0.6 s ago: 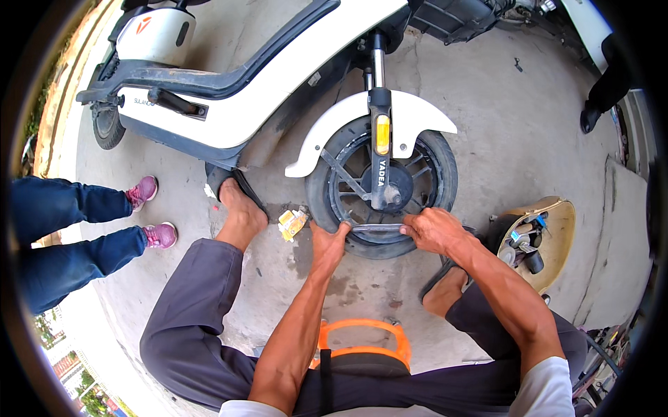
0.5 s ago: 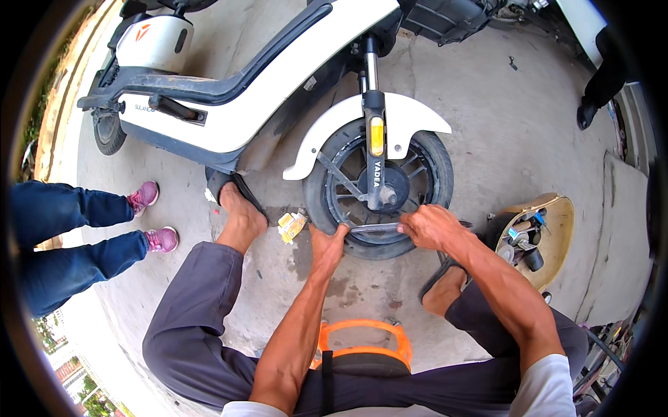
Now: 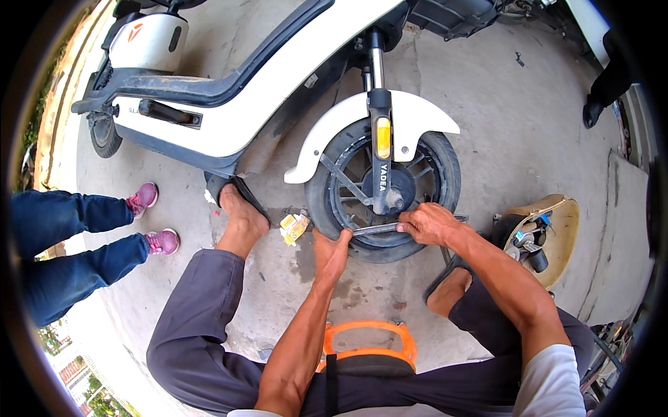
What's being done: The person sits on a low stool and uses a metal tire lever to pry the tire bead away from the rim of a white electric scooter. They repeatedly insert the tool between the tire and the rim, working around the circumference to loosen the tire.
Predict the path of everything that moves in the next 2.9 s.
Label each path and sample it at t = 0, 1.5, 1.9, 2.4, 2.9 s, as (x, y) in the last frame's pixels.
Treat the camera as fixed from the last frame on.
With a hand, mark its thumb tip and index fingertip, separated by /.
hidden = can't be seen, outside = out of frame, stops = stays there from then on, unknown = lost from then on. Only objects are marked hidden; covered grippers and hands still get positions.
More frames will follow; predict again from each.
metal tire lever: (405, 225) (402, 291) (388, 272) stops
left hand: (347, 228)/(325, 221) (364, 231)/(365, 216) (370, 228)/(372, 225) (373, 227)/(374, 224) (378, 235)/(381, 228)
right hand: (399, 227)/(406, 227) (399, 296)/(400, 293) (408, 244)/(398, 243) (406, 238)/(395, 241) (400, 225)/(416, 241)

